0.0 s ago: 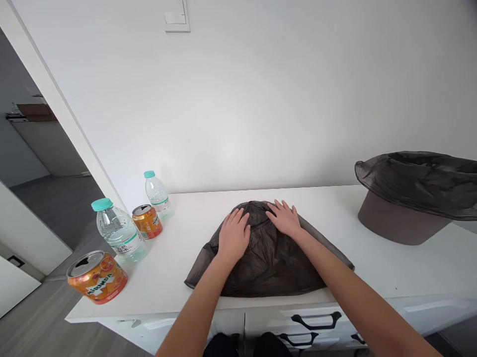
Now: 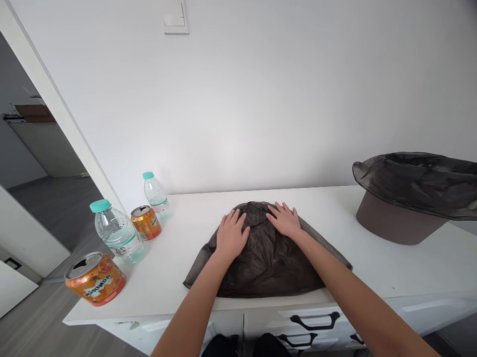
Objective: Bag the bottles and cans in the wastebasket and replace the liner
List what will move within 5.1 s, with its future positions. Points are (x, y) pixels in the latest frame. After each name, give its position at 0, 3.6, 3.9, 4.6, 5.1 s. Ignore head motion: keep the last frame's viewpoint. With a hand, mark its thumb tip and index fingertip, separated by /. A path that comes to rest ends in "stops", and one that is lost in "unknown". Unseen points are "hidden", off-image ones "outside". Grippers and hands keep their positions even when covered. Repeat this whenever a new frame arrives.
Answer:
spare black trash bag: (264, 252) (257, 254) (255, 250) (227, 257) (212, 257)

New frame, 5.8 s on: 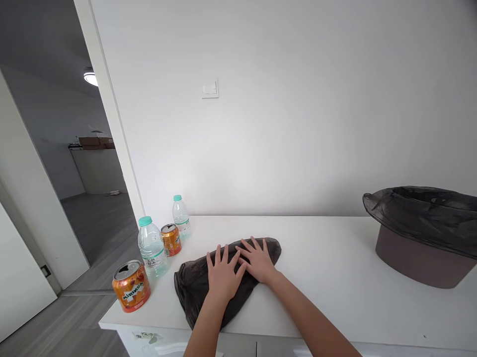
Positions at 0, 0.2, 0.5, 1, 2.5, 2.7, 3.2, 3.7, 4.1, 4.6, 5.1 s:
spare black trash bag: (224, 278) (225, 283) (225, 284) (226, 284) (235, 297) (233, 295) (232, 295) (229, 296) (230, 298) (232, 299) (233, 306)
left hand: (243, 263)/(239, 251) (238, 278)/(233, 262) (221, 282)/(211, 263) (204, 275)/(197, 260) (226, 283)/(233, 266) (241, 290)/(235, 270) (247, 300)/(234, 275) (250, 305)/(236, 276) (250, 305)/(235, 276) (287, 341)/(268, 296) (229, 352)/(247, 332)
right hand: (239, 256)/(236, 247) (239, 262)/(237, 252) (253, 254)/(253, 245) (271, 243)/(275, 240) (242, 264)/(232, 255) (237, 275)/(230, 263) (235, 279)/(231, 264) (224, 267)/(219, 261) (230, 269)/(224, 261) (275, 282)/(268, 282) (314, 296)/(303, 292)

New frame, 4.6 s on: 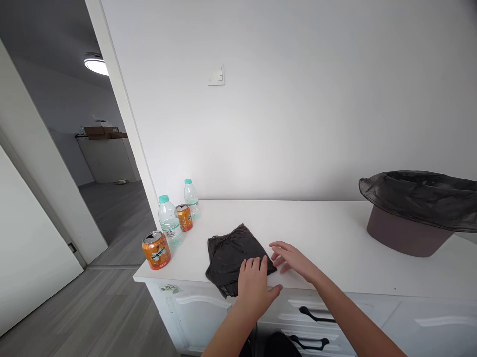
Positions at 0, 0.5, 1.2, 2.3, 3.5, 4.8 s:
spare black trash bag: (238, 260) (238, 262) (251, 267) (248, 258) (240, 256) (245, 253)
left hand: (281, 287)/(268, 258) (236, 292)/(250, 280) (248, 298)/(257, 287) (236, 254)/(241, 241) (245, 265)/(242, 251) (236, 257)/(233, 247)
right hand: (273, 246)/(268, 247) (305, 256)/(297, 255) (293, 284)/(268, 265) (266, 239)/(260, 232) (249, 255)/(248, 244) (271, 249)/(269, 237)

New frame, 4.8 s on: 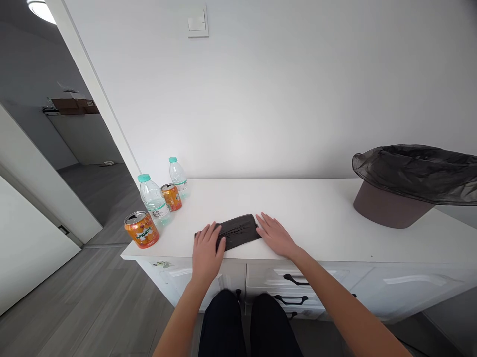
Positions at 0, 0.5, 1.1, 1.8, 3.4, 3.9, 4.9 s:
spare black trash bag: (230, 232) (279, 211) (344, 172) (348, 174) (365, 192) stops
mauve wastebasket with black liner: (402, 185) (402, 185) (402, 185) (402, 185) (397, 187) (316, 161) (256, 198)
left hand: (222, 237)/(219, 226) (263, 229)/(256, 217) (341, 182)/(335, 177) (345, 186)/(336, 179) (241, 261)/(245, 246) (240, 262)/(244, 246) (228, 208)/(230, 194)
right hand: (257, 228)/(256, 216) (356, 239)/(345, 226) (350, 229)/(341, 214) (350, 231)/(341, 218) (408, 166)/(409, 161) (316, 160)/(309, 153) (276, 131)/(263, 139)

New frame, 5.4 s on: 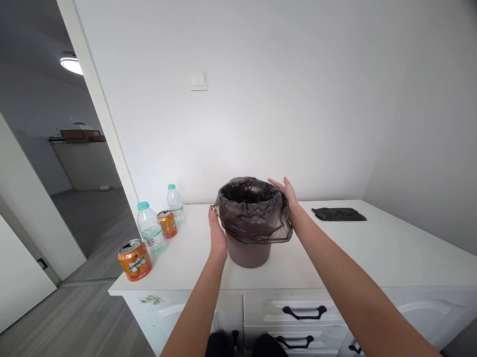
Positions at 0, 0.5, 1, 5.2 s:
clear bottle with teal cap: (151, 229) (151, 229) (151, 229) (196, 226)
left hand: (214, 213)/(212, 202) (230, 230)/(209, 216) (209, 304)/(210, 282) (203, 242)/(179, 211)

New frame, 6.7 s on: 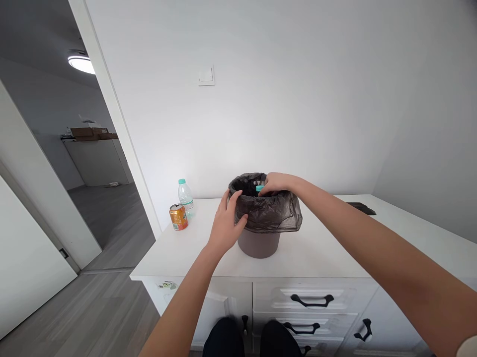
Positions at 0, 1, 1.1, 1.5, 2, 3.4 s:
orange soda can: (178, 217) (179, 215) (180, 215) (216, 174) (252, 183) hidden
clear bottle with teal cap: (186, 198) (186, 198) (186, 198) (186, 198) (186, 198) (207, 135)

